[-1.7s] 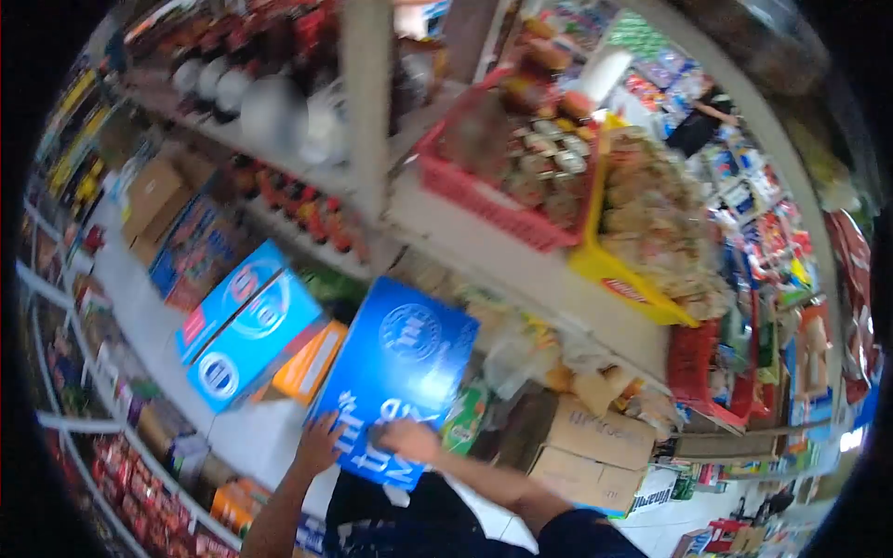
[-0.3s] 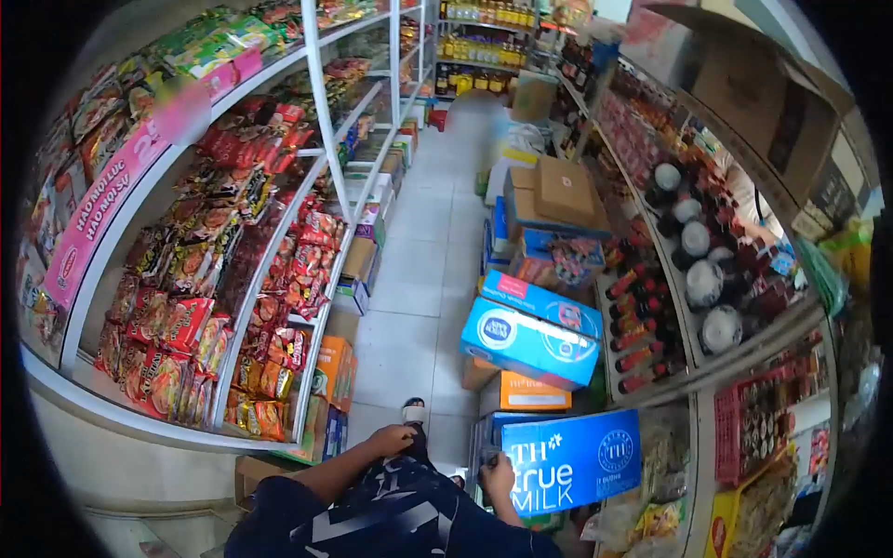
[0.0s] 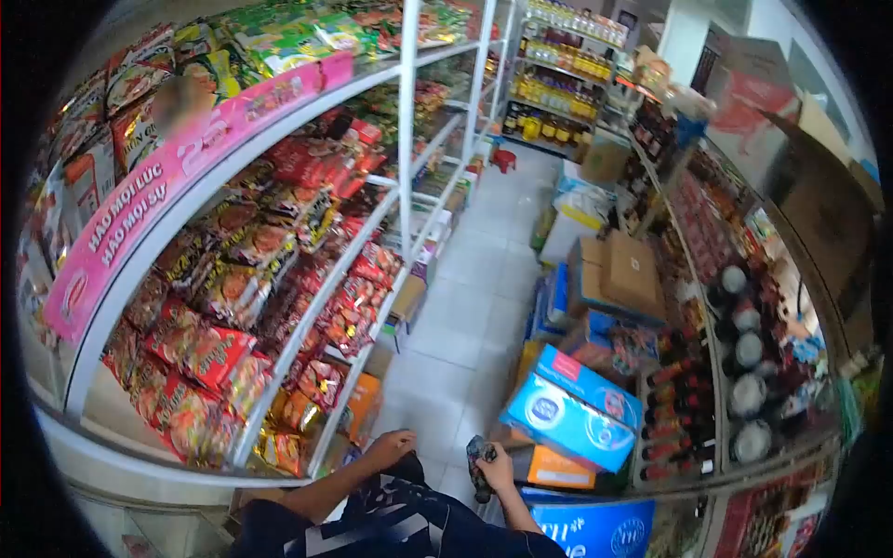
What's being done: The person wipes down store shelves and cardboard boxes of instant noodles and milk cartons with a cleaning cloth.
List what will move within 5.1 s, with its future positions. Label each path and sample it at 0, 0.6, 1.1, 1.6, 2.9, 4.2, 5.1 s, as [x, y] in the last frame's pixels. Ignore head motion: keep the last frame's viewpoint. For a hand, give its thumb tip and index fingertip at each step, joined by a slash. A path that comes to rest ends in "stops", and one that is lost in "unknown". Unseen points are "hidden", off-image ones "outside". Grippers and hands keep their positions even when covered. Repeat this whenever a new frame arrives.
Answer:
dark grey patterned cleaning cloth: [480, 466] [439, 330] [463, 195] [417, 140] [411, 149] [397, 154] [421, 135]
black smartphone: hidden hidden hidden [453, 88] [449, 106] [443, 101] [457, 97]
left hand: [412, 444]/[412, 435] [352, 305]/[349, 289] [362, 268]/[338, 243] [362, 257]/[338, 241] [416, 150]/[408, 150] [403, 154]/[393, 154] [423, 140]/[408, 138]
right hand: [477, 460]/[488, 447] [439, 337]/[444, 324] [468, 191]/[467, 184] [423, 143]/[418, 130] [449, 107]/[447, 100] [441, 112]/[440, 100] [424, 138]/[416, 132]

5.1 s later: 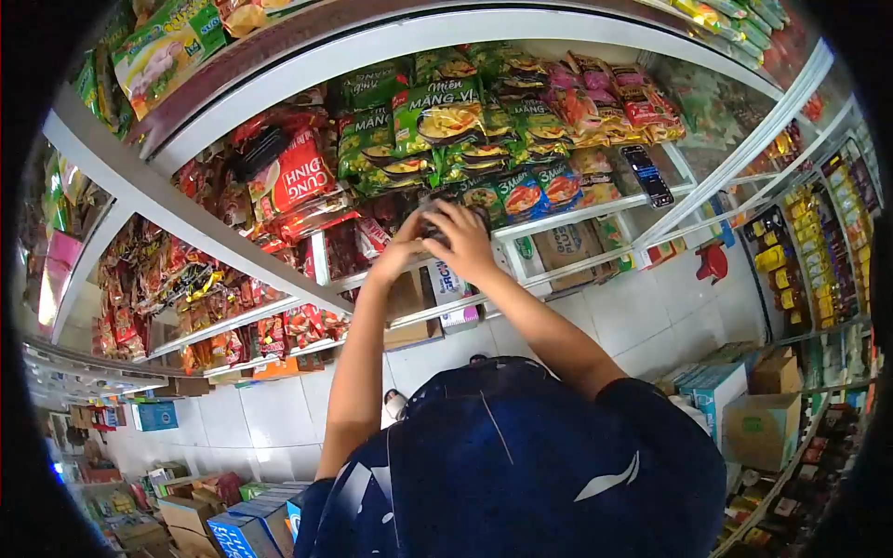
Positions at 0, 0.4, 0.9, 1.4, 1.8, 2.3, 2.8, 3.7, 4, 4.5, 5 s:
dark grey patterned cleaning cloth: [444, 223] [539, 194] [532, 199] [461, 223] [437, 236] [423, 243] [408, 238] [525, 186] [409, 232] [512, 196] [337, 34]
left hand: [433, 239]/[428, 205] [401, 278]/[380, 245] [393, 288]/[380, 247] [392, 287]/[380, 248] [392, 287]/[380, 248] [394, 288]/[381, 248] [394, 286]/[381, 249] [391, 287]/[379, 249] [393, 287]/[380, 248] [366, 276]/[358, 243] [223, 84]/[219, 31]
right hand: [431, 240]/[434, 212] [516, 199]/[522, 183] [513, 205]/[521, 189] [452, 231]/[455, 208] [439, 238]/[440, 215] [422, 246]/[424, 223] [410, 242]/[414, 224] [501, 198]/[522, 187] [413, 242]/[425, 220] [504, 204]/[522, 184] [331, 65]/[325, 8]

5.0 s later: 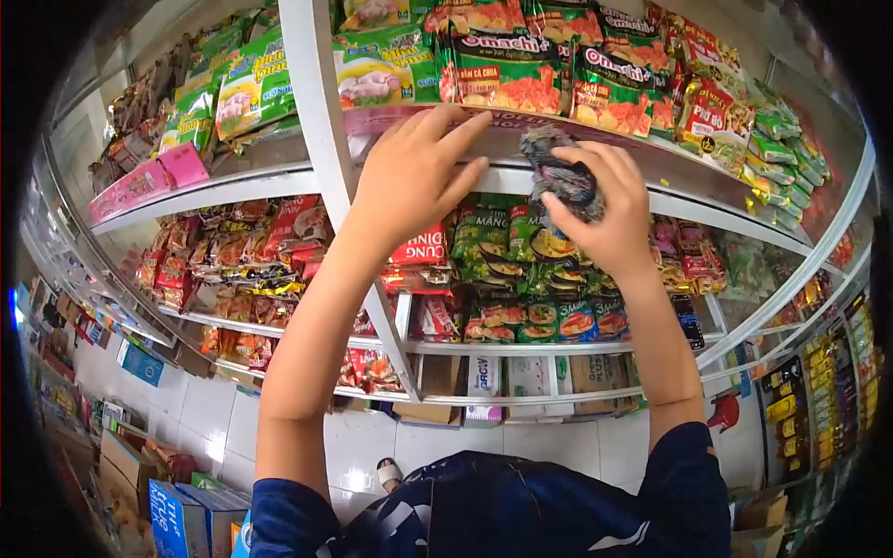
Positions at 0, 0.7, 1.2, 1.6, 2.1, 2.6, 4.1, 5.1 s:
dark grey patterned cleaning cloth: [564, 177] [602, 132] [728, 173] [639, 135] [528, 126] [722, 169] [503, 317] [315, 336]
left hand: [470, 159]/[485, 117] [455, 137]/[446, 91] [463, 136]/[447, 90] [462, 136]/[447, 92] [464, 137]/[449, 91] [466, 135]/[458, 90] [519, 346]/[516, 311] [329, 354]/[314, 336]
right hand: [551, 195]/[564, 155] [609, 169]/[602, 131] [726, 188]/[734, 165] [638, 162]/[637, 125] [548, 151]/[544, 117] [723, 179]/[724, 159] [521, 318]/[518, 305] [582, 322]/[594, 310]

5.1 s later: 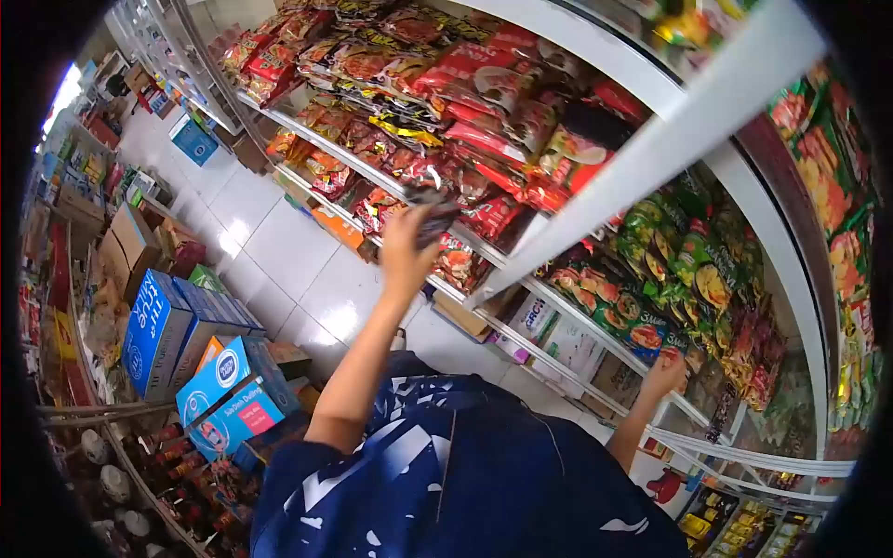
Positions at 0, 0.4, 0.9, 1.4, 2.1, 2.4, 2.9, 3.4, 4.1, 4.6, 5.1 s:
dark grey patterned cleaning cloth: [431, 216] [423, 176] [515, 208] [480, 209] [618, 315] [575, 269] [583, 273] [625, 303] [663, 344] [673, 347] [682, 366]
left hand: [435, 244]/[431, 217] [427, 201]/[437, 196] [498, 243]/[514, 232] [475, 220]/[487, 202] [496, 238]/[507, 217] [453, 241]/[469, 211] [452, 240]/[469, 209] [451, 237]/[469, 207] [555, 326]/[573, 297] [544, 313]/[568, 294] [542, 312]/[569, 296]
right hand: [665, 356]/[680, 353] [590, 298]/[611, 289] [593, 304]/[608, 291] [592, 298]/[610, 291] [614, 321]/[629, 315] [581, 285]/[601, 279] [573, 274]/[591, 264] [612, 307]/[630, 298] [656, 351]/[675, 343] [664, 351]/[681, 342] [678, 367]/[685, 356]

